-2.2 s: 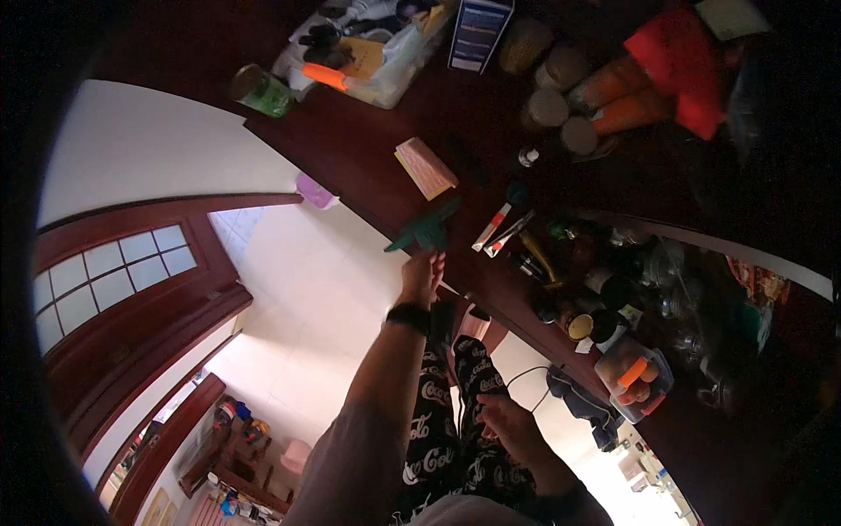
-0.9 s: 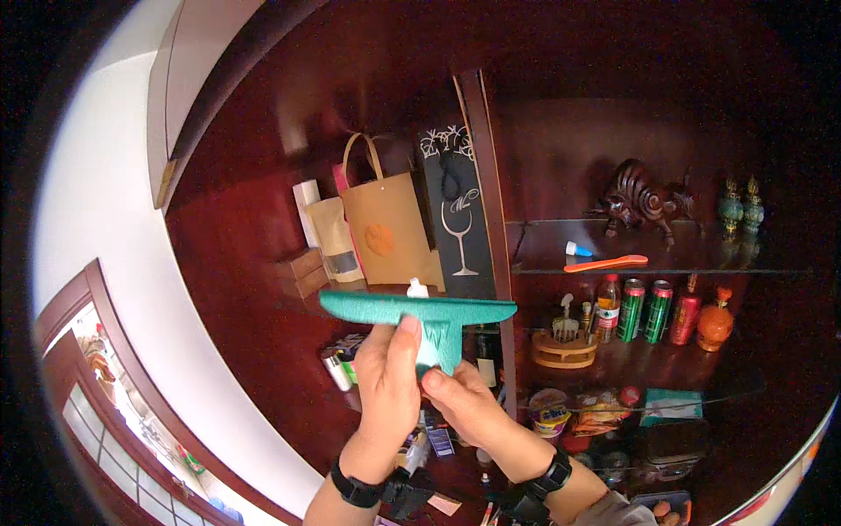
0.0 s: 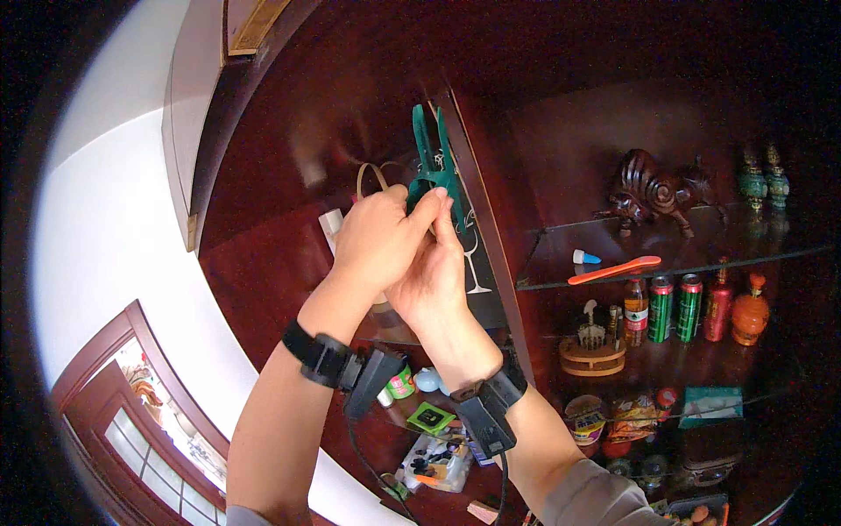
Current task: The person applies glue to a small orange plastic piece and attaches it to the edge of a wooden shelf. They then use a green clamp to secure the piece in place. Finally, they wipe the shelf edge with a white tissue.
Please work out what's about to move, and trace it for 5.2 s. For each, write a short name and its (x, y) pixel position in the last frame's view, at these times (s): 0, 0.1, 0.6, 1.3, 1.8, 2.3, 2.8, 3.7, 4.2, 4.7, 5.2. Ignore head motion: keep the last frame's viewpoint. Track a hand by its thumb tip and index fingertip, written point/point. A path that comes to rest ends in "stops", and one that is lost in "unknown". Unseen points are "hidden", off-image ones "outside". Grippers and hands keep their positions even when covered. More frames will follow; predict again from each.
large green clamp: (434, 168) (434, 171) (458, 193) (479, 192) (470, 202) (483, 202) (471, 163) (452, 198) (434, 225) (479, 231) (492, 237)
left hand: (435, 194)/(403, 221) (434, 191)/(403, 214) (443, 189)/(431, 217) (460, 182)/(445, 211) (453, 196)/(437, 227) (468, 190)/(447, 220) (457, 157)/(442, 184) (441, 208)/(428, 240) (423, 244)/(407, 266) (465, 231)/(442, 264) (483, 230)/(455, 262)
right hand: (450, 201)/(408, 191) (448, 200)/(407, 188) (447, 199)/(423, 184) (468, 192)/(437, 180) (459, 208)/(427, 199) (472, 202)/(444, 192) (466, 167)/(441, 160) (457, 221)/(417, 217) (440, 252)/(401, 250) (471, 247)/(444, 236) (487, 243)/(459, 233)

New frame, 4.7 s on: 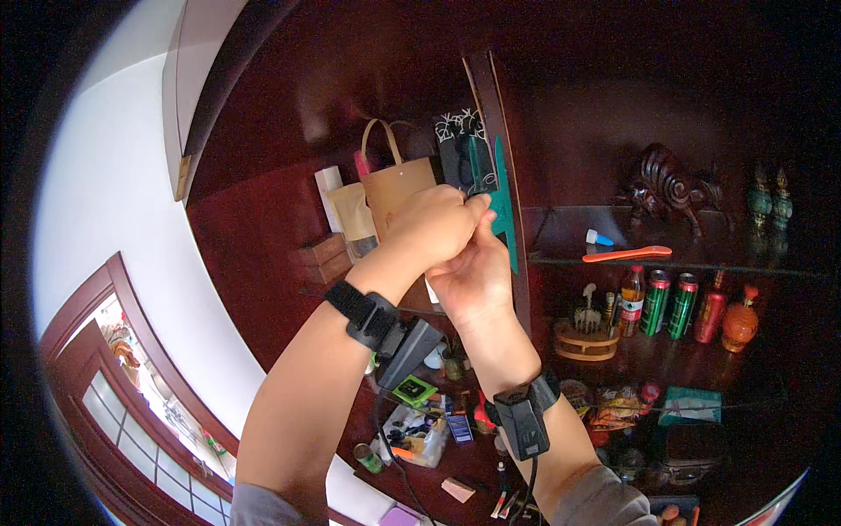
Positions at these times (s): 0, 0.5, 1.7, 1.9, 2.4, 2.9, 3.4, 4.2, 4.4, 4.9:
large green clamp: (498, 197) (511, 205) (499, 104) (499, 102) (488, 95) (491, 99) (487, 94) (487, 96) (485, 100) (491, 128)
left hand: (485, 196)/(454, 228) (503, 197)/(468, 228) (489, 108)/(458, 133) (491, 105)/(457, 133) (491, 105)/(458, 143) (486, 105)/(455, 144) (500, 104)/(462, 139) (500, 106)/(465, 141) (504, 108)/(463, 142) (458, 182)/(447, 189)
right hand: (489, 213)/(461, 198) (505, 211)/(478, 197) (494, 116)/(484, 110) (498, 118)/(469, 111) (500, 115)/(450, 119) (495, 116)/(449, 119) (503, 114)/(454, 119) (505, 117)/(459, 119) (506, 115)/(458, 121) (531, 186)/(502, 204)

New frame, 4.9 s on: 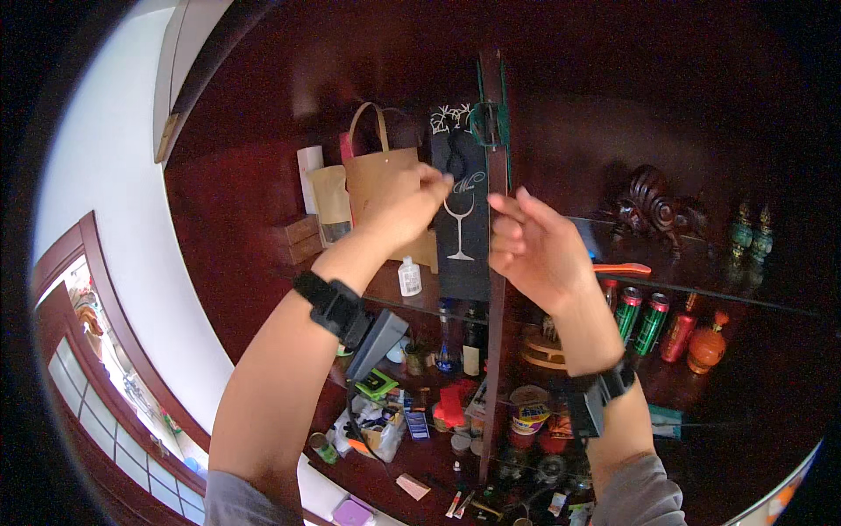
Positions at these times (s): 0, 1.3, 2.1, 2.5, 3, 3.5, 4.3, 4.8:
left hand: (449, 175)/(435, 181) (521, 236)/(492, 248) (525, 236)/(502, 246) (526, 236)/(503, 245) (523, 235)/(498, 247) (499, 171)/(479, 178) (514, 175)/(476, 183) (512, 174)/(473, 183)
right hand: (526, 190)/(494, 203) (524, 118)/(520, 105) (517, 117)/(488, 118) (519, 111)/(486, 114) (502, 118)/(449, 119) (544, 186)/(523, 170) (532, 217)/(523, 193) (527, 232)/(519, 210)

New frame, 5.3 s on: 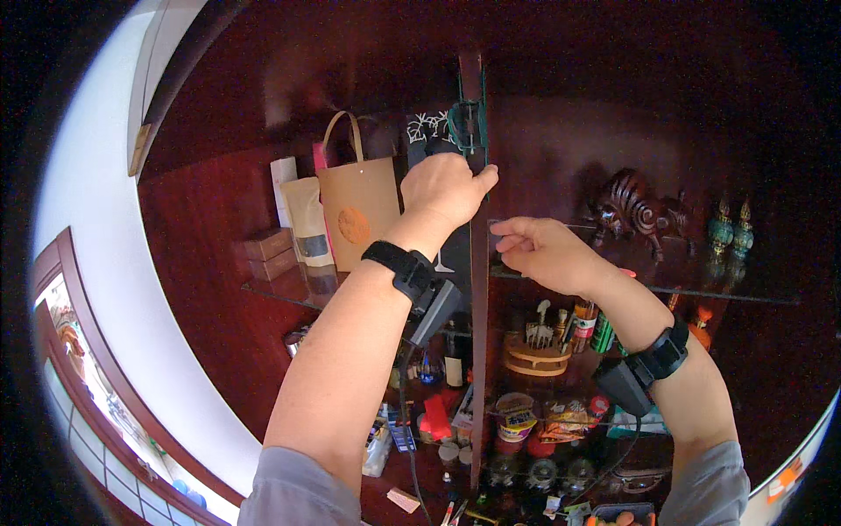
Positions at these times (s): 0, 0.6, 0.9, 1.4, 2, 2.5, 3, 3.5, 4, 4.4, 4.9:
left hand: (492, 172)/(458, 188) (487, 84)/(446, 100) (497, 92)/(451, 94) (485, 90)/(446, 95) (487, 97)/(446, 99) (484, 99)/(446, 98) (478, 97)/(437, 104) (475, 92)/(435, 100) (483, 92)/(443, 98) (504, 97)/(458, 123) (483, 130)/(462, 131)
right hand: (507, 255)/(499, 233) (508, 152)/(492, 122) (497, 160)/(494, 131) (489, 169)/(491, 125) (469, 167)/(487, 136) (487, 119)/(437, 162) (476, 117)/(429, 132) (469, 117)/(430, 140) (480, 123)/(435, 142) (522, 188)/(502, 196) (483, 237)/(473, 243)

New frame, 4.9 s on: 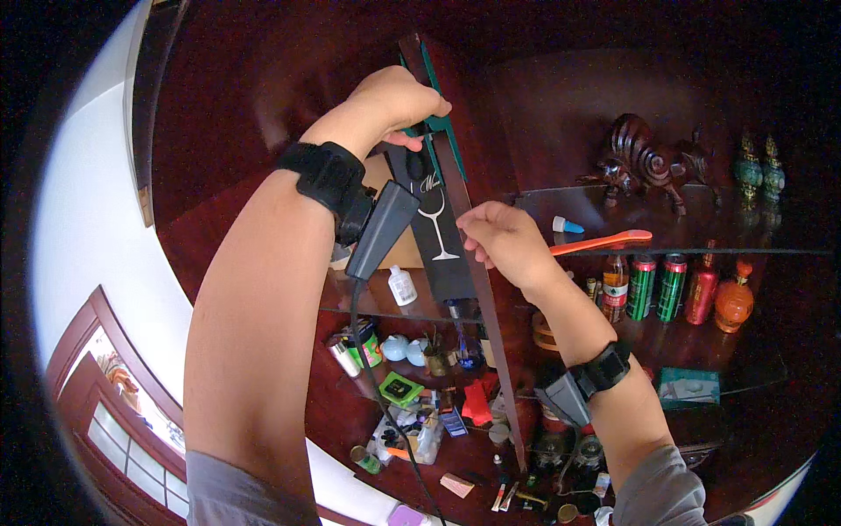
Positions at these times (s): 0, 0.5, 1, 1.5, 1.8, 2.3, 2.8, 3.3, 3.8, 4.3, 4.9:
left hand: (446, 109)/(427, 116) (454, 89)/(427, 110) (431, 184)/(423, 133) (441, 160)/(437, 109) (434, 194)/(415, 130) (477, 493)/(485, 464) outside outside outside outside outside
right hand: (469, 221)/(464, 229) (474, 238)/(471, 238) (474, 174)/(470, 134) (469, 108)/(458, 66) (490, 114)/(479, 69) (522, 513)/(496, 488) (547, 520)/(538, 505) outside outside outside (635, 502)/(635, 500)

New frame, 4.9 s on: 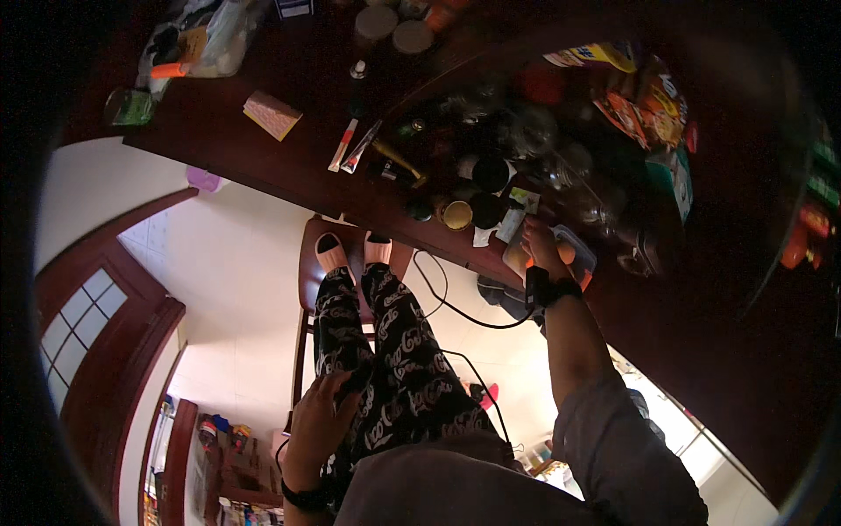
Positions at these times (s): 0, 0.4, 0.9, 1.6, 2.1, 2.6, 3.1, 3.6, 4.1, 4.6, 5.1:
white and green wipe packet: (524, 199) (524, 199) hidden hidden (536, 187) (492, 320) (558, 513) (483, 518) (456, 513) (438, 505) outside
left hand: (356, 400)/(345, 378) (350, 385)/(342, 369) (354, 376)/(348, 362) (356, 376)/(353, 362) (351, 373)/(345, 358) (434, 356)/(394, 281) outside (462, 501)/(464, 487) (449, 477)/(458, 469) (407, 471)/(416, 468) (391, 498)/(404, 470)
right hand: (525, 228)/(524, 222) (541, 204)/(540, 198) (500, 188)/(505, 187) (489, 179)/(493, 178) (554, 207)/(552, 199) (625, 338)/(564, 320) (618, 458)/(634, 447) outside/(555, 517) (508, 512)/(532, 497) (475, 525)/(503, 521) outside

